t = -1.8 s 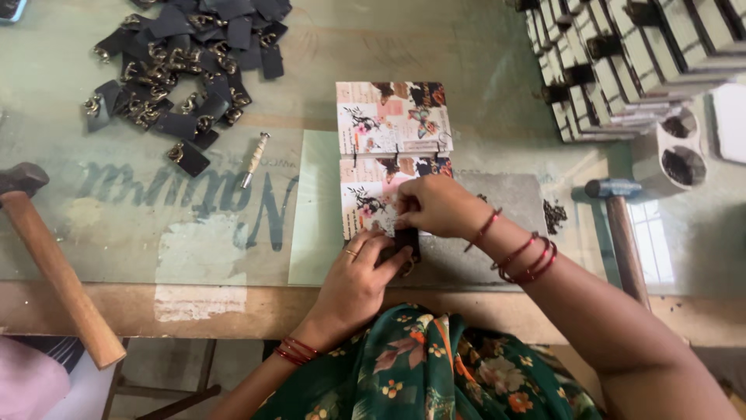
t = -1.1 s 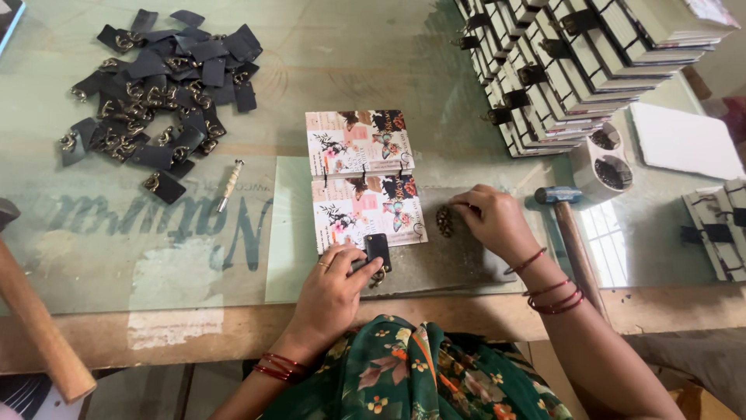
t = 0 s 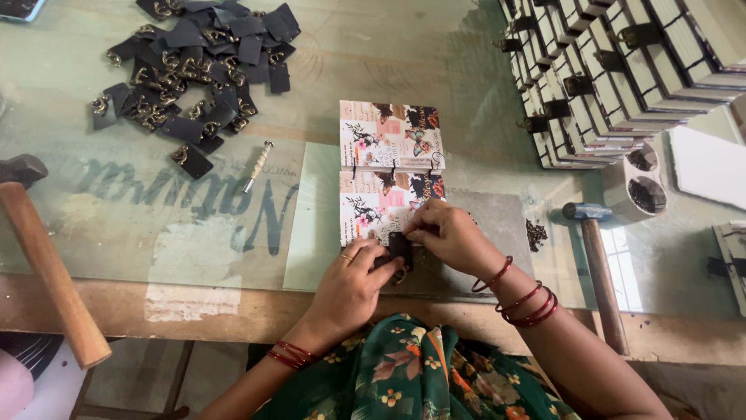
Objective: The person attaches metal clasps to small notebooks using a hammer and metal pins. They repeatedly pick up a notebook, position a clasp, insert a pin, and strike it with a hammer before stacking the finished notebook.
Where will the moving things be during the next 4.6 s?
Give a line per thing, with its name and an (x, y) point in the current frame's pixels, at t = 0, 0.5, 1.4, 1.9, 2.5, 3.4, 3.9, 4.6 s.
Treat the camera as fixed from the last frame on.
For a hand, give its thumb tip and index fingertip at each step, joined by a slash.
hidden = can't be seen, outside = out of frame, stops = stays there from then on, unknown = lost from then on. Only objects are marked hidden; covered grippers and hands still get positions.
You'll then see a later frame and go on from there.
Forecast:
blue-headed hammer: (599, 266) (599, 266) (589, 258) (477, 259) (446, 260) (460, 263) (557, 260) (641, 310)
left hand: (379, 278)/(398, 259) (380, 286)/(401, 266) (386, 280)/(394, 263) (398, 293)/(392, 259) (394, 294)/(390, 260) (389, 293)/(386, 260) (399, 281)/(388, 239) (493, 208)/(497, 182)
right hand: (414, 238)/(411, 231) (410, 240)/(412, 232) (582, 285)/(604, 260) (493, 300)/(497, 255) (452, 296)/(446, 250) (462, 300)/(464, 258) (549, 294)/(568, 267) (598, 174)/(605, 158)

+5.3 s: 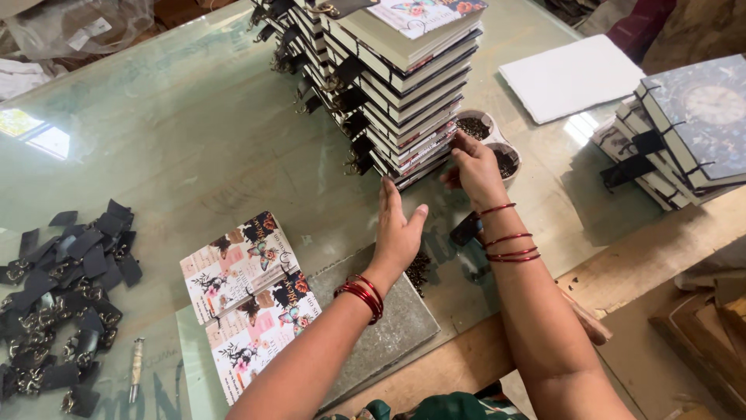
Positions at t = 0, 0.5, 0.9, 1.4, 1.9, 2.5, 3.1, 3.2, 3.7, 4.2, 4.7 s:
pink butterfly collage notebook: (252, 301) (252, 301) (252, 301) (252, 301) (252, 301) (252, 301) (262, 289) (255, 287) (235, 408) (168, 390) (280, 129)
black tab with metal clasp: (284, 372) (284, 372) (284, 372) (284, 372) (284, 372) (284, 372) (291, 367) (287, 366) (248, 363) (175, 356) hidden
tall stack of bound notebooks: (406, 93) (406, 98) (407, 96) (406, 101) (409, 100) (396, 80) stops
left hand: (423, 207)/(389, 177) (431, 209)/(392, 182) (435, 209)/(394, 181) (440, 218)/(393, 181) (463, 215)/(401, 180) (354, 288)/(346, 255) (289, 352)/(272, 326) (287, 350)/(263, 322) outside/(208, 392) (209, 395)/(173, 374) (288, 385)/(268, 368)
right hand: (457, 152)/(453, 129) (457, 161)/(454, 131) (461, 163)/(456, 130) (461, 161)/(451, 136) (463, 161)/(455, 133) (474, 129)/(484, 155) (314, 274)/(328, 250) (311, 270)/(325, 248) (288, 417)/(275, 400) (306, 347)/(269, 315) (470, 57)/(457, 41)

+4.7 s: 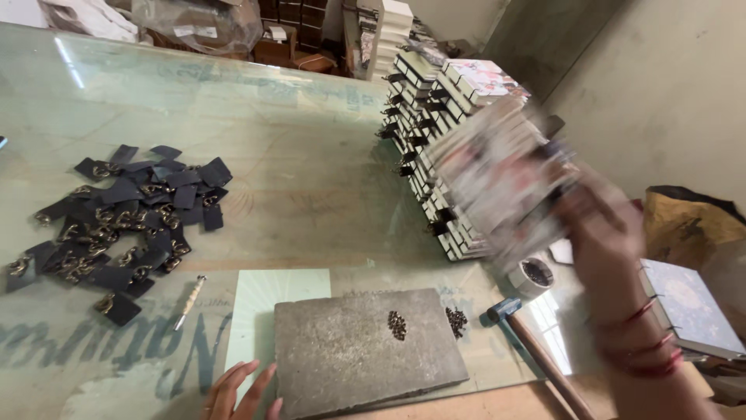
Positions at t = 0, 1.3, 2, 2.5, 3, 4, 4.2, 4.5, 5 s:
pink butterfly collage notebook: (501, 181) (532, 131) (560, 166) (560, 166) (560, 166) hidden hidden hidden hidden
blue clock-cover notebook: (692, 306) (692, 306) (692, 306) (695, 307) (643, 303) (356, 397) (353, 403) (353, 407) (348, 368)
left hand: (276, 397)/(271, 368) (272, 360)/(262, 341) (245, 405)/(232, 367) (247, 384)/(238, 344) unknown
right hand: (577, 197)/(565, 185) (584, 133)/(571, 139) (655, 352)/(687, 347) (703, 348)/(645, 344) (620, 357)/(594, 361) (408, 409)/outside (401, 419)/outside outside (382, 382)/(382, 346)

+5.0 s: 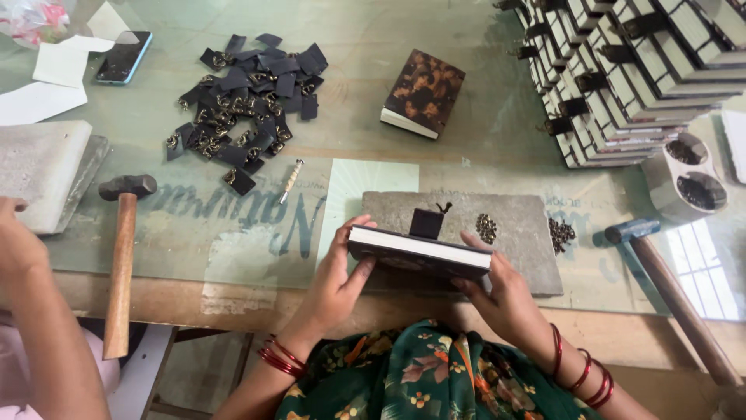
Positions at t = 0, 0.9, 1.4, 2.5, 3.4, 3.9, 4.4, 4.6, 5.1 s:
blue clock-cover notebook: (420, 254) (433, 262) (430, 254) (442, 374) (429, 381) (428, 387) (422, 395) stops
left hand: (372, 259)/(368, 220) (379, 274)/(370, 238) (382, 270)/(372, 242) (395, 324)/(413, 304) (433, 300)/(445, 294) (447, 323)/(438, 315) (442, 333)/(440, 319) (443, 333)/(440, 319) (436, 335)/(433, 322)
right hand: (461, 280)/(465, 246) (472, 275)/(478, 253) (477, 279)/(476, 262) (499, 356)/(468, 318) (463, 359)/(444, 321) (472, 369)/(453, 327) (471, 371)/(455, 337) (467, 373)/(454, 339) (455, 382)/(449, 344)

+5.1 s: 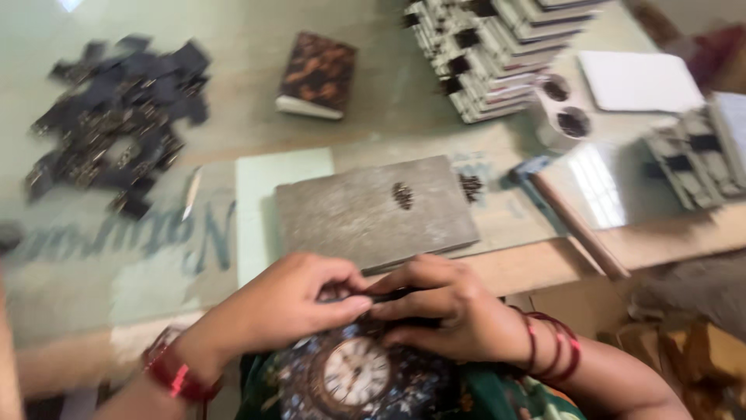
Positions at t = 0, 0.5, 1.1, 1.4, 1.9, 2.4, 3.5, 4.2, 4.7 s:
blue clock-cover notebook: (364, 366) (374, 318) outside outside outside stops
dark brown and orange notebook: (317, 75) (317, 75) (317, 75) (317, 75) (317, 75) (323, 66) (310, 138) (311, 169) (313, 172)
left hand: (365, 307)/(364, 296) (366, 289)/(369, 275) (315, 238)/(317, 202) (313, 190)/(308, 172) (291, 125)/(284, 102) (309, 75)/(293, 53) (285, 180)/(293, 167) (300, 243)/(316, 206) (333, 239)/(339, 218)
right hand: (393, 346)/(378, 312) (441, 311)/(421, 289) outside outside unknown

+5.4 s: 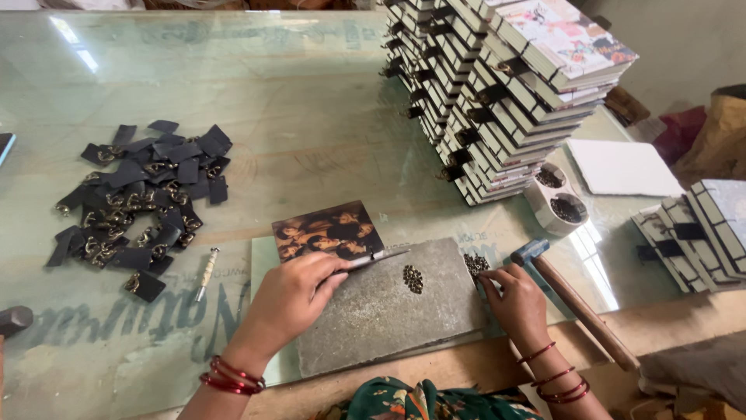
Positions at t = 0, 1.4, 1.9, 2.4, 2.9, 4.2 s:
dark brown and orange notebook: (332, 247) (320, 244) (337, 242) (342, 240) (349, 243) (342, 243)
left hand: (342, 279)/(346, 265) (332, 236)/(337, 220) (343, 231)/(344, 215) (346, 244)/(354, 229) (342, 253)/(343, 242) (339, 249)/(341, 233)
right hand: (482, 279)/(482, 275) (351, 241)/(347, 232) (349, 235)/(359, 221) (382, 238)/(390, 226) (510, 298)/(511, 289) (489, 270)/(488, 266)

